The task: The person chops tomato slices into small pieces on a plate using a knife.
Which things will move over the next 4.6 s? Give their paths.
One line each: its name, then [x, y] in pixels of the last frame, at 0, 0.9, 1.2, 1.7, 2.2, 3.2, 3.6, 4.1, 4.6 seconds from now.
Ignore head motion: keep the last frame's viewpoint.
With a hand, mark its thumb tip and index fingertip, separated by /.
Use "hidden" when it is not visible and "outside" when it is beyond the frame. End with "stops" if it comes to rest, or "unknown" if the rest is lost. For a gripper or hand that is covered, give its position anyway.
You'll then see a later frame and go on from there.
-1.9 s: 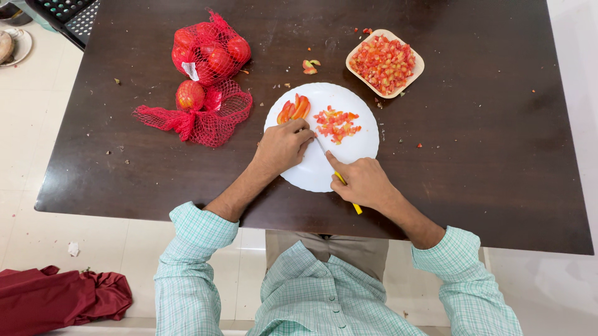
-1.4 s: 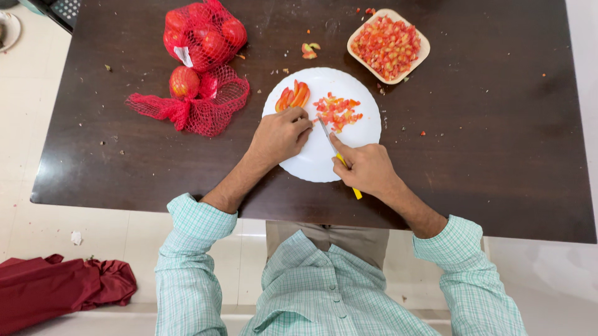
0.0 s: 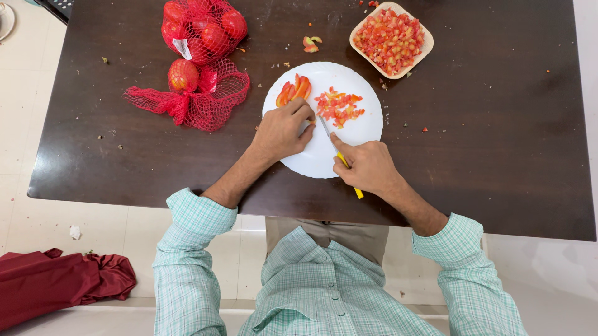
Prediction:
tomato slice: [305, 90] [305, 90] [305, 90] [305, 90] [305, 90] [315, 108] [311, 108] [311, 113] [314, 120]
left hand: [311, 127]/[309, 119] [313, 123]/[310, 120] [311, 118]/[308, 115] [306, 108]/[308, 100] [305, 112]/[296, 106] [308, 118]/[300, 125] [303, 123]/[294, 114] [304, 130]/[302, 121] [311, 137]/[309, 118]

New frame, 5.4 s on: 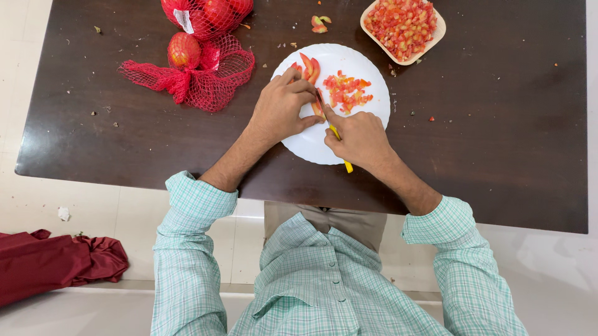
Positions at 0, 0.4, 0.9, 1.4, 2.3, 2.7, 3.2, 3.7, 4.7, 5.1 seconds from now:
yellow-handled knife: [333, 129] [335, 130] [350, 138] [343, 142] [361, 133] [358, 136] [358, 134] [350, 139] [349, 141] [348, 145]
left hand: [318, 121]/[312, 101] [318, 119]/[313, 102] [315, 117]/[312, 101] [316, 116]/[322, 97] [315, 118]/[326, 85] [317, 116]/[332, 91] [323, 113]/[323, 105] [322, 111]/[319, 106] stops
right hand: [330, 134]/[325, 108] [332, 135]/[325, 105] [347, 143]/[340, 120] [341, 147]/[334, 123] [357, 139]/[348, 112] [355, 142]/[346, 119] [354, 140]/[347, 115] [347, 143]/[340, 121] [346, 145]/[340, 120] [346, 150]/[340, 124]

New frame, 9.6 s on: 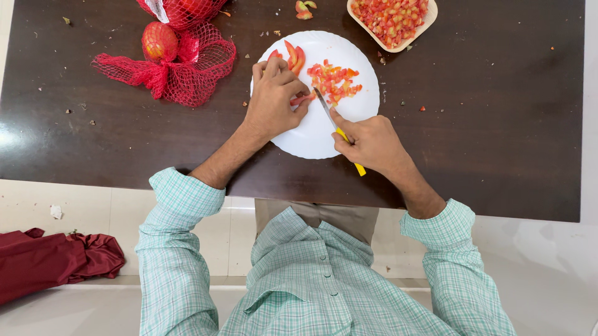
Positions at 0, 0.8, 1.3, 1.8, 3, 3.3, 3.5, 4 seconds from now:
yellow-handled knife: [338, 131] [336, 130] [334, 119] [332, 123] [333, 129] [333, 131] [336, 139] [333, 132]
right hand: [335, 136]/[330, 113] [333, 137]/[332, 116] [335, 134]/[336, 116] [335, 136]/[332, 120] [334, 140]/[335, 128] [333, 143]/[334, 131] [336, 148]/[338, 137] [334, 142]/[338, 132]

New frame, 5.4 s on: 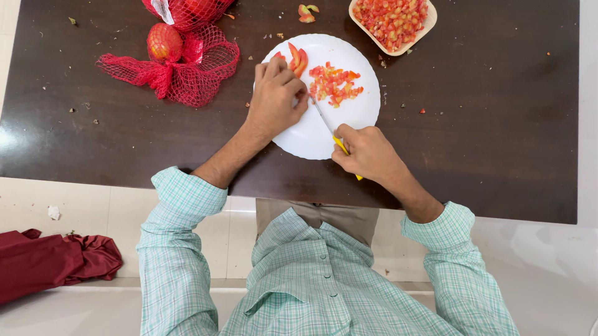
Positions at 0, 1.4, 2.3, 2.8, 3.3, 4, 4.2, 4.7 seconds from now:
left hand: [305, 97]/[301, 94] [303, 101]/[300, 93] [308, 102]/[303, 98] [305, 98]/[300, 96] [309, 101]/[304, 97] [305, 95]/[302, 91] [301, 91]/[298, 87] [286, 79]/[286, 75]

